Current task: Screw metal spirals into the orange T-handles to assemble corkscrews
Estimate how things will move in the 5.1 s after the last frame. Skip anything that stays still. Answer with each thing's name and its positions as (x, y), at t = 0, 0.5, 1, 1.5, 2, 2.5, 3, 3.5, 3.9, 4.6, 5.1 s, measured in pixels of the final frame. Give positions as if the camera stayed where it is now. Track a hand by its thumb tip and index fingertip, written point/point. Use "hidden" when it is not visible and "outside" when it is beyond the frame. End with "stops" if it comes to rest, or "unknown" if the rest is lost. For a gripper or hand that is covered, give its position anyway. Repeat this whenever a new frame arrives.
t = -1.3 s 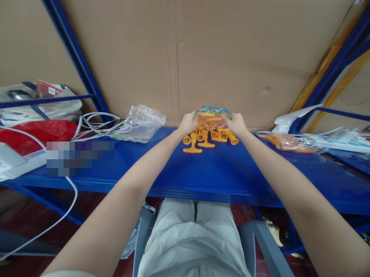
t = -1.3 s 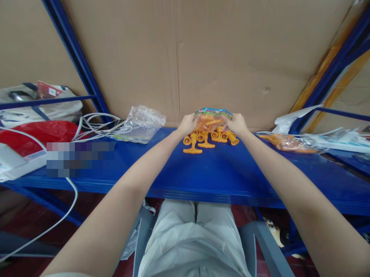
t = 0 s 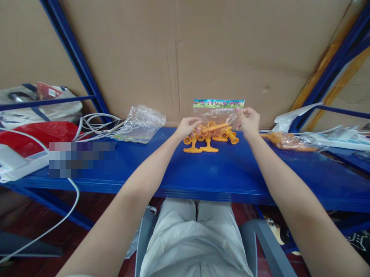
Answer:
clear plastic bag with colorful header: (217, 116) (214, 113) (219, 109) (220, 104) (211, 99) (215, 93) (218, 105) (217, 108) (219, 118) (209, 127) (209, 127)
left hand: (204, 118)/(203, 119) (194, 108)/(196, 112) (202, 110)/(201, 111) (201, 106)/(203, 117) (198, 104)/(196, 117) (192, 97)/(195, 110) (187, 89)/(195, 103) (194, 98)/(195, 108) (194, 98)/(193, 105) (195, 114)/(193, 115) (196, 111)/(196, 117)
right hand: (234, 102)/(236, 112) (219, 120)/(225, 123) (231, 107)/(231, 115) (235, 104)/(230, 106) (220, 115)/(224, 122) (229, 108)/(227, 114) (248, 101)/(240, 102) (237, 102)/(233, 106) (240, 103)/(234, 105) (225, 116)/(224, 113) (224, 114)/(223, 112)

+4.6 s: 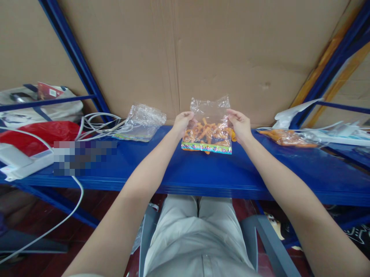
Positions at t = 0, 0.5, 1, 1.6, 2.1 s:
clear plastic bag with colorful header: (209, 125) (209, 125) (205, 118) (197, 114) (196, 107)
left hand: (195, 112)/(193, 113) (196, 109)/(196, 115) (184, 98)/(187, 110) (168, 106)/(172, 110) (170, 109)/(174, 111)
right hand: (225, 114)/(224, 111) (224, 112)/(223, 110) (222, 110)/(223, 108) (215, 116)/(220, 124) (204, 132)/(213, 139)

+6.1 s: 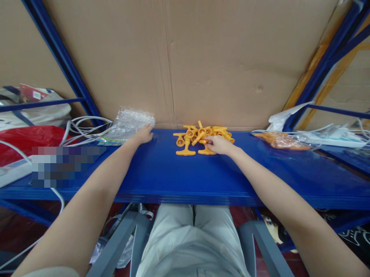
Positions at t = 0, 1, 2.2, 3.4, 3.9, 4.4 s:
clear plastic bag with colorful header: (284, 141) (282, 141) (277, 140) (205, 110) (205, 119) (196, 118)
left hand: (152, 134)/(153, 127) (187, 134)/(192, 131) (196, 146)/(201, 139) (198, 115)/(194, 113) (200, 118)/(198, 116) unknown
right hand: (207, 145)/(202, 144) (270, 144)/(273, 140) (266, 139)/(265, 138) (206, 116)/(207, 112) (210, 123)/(210, 112) (208, 109)/(208, 114)

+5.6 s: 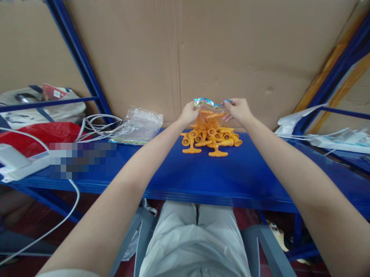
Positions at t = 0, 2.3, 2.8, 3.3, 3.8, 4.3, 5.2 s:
clear plastic bag with colorful header: (209, 115) (144, 110) (142, 122) (141, 126) stops
orange T-handle with metal spiral: hidden hidden hidden hidden (220, 118) (202, 124) (203, 130)
orange corkscrew sheath: hidden hidden hidden hidden (227, 119) (210, 130) (212, 128)
left hand: (204, 107)/(202, 108) (121, 114)/(124, 113) (152, 132)/(148, 124) (159, 133)/(157, 132) (187, 112)/(190, 111) (207, 120)/(206, 129) (207, 135)/(206, 128)
right hand: (220, 98)/(219, 103) (215, 133)/(210, 132) (212, 145)/(209, 138) (213, 145)/(211, 141) (216, 118)/(215, 119) (207, 129)/(197, 123) (215, 128)/(209, 124)

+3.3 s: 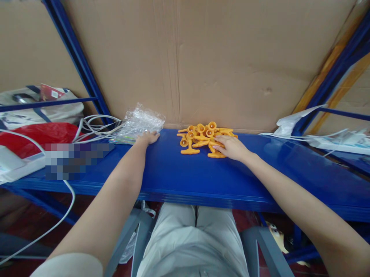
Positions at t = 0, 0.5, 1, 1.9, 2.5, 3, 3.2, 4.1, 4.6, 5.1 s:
orange T-handle with metal spiral: hidden (220, 118) (201, 125) (202, 130) (199, 130) stops
orange corkscrew sheath: hidden (226, 120) (209, 131) stops
left hand: (158, 134)/(156, 133) (186, 113)/(189, 111) (206, 120)/(205, 129) (205, 135)/(205, 128) (197, 132)/(200, 126) (199, 134)/(200, 128) (198, 134)/(199, 129) stops
right hand: (213, 145)/(210, 141) (215, 118)/(214, 119) (206, 130)/(196, 124) (214, 129)/(208, 125) (209, 131)/(208, 128) stops

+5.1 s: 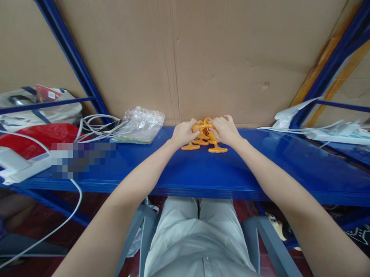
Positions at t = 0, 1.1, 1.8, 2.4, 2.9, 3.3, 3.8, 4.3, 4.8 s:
orange T-handle with metal spiral: (196, 127) (190, 125) (170, 116) (162, 122) (167, 128) (169, 128) (169, 127) (167, 127) (165, 127)
orange corkscrew sheath: (209, 126) (245, 132) (238, 128) (235, 126) stops
left hand: (196, 130)/(196, 127) (190, 128)/(190, 123) (170, 121)/(171, 115) (162, 129)/(167, 125) (165, 133)/(172, 127) (171, 132)/(172, 133) (169, 132)/(170, 130) (167, 131)/(168, 130) (165, 130)/(165, 129)
right hand: (211, 128)/(207, 125) (245, 131)/(243, 129) (235, 134)/(232, 131) (234, 132)/(233, 130) (232, 134)/(231, 131) (235, 132)/(231, 133) stops

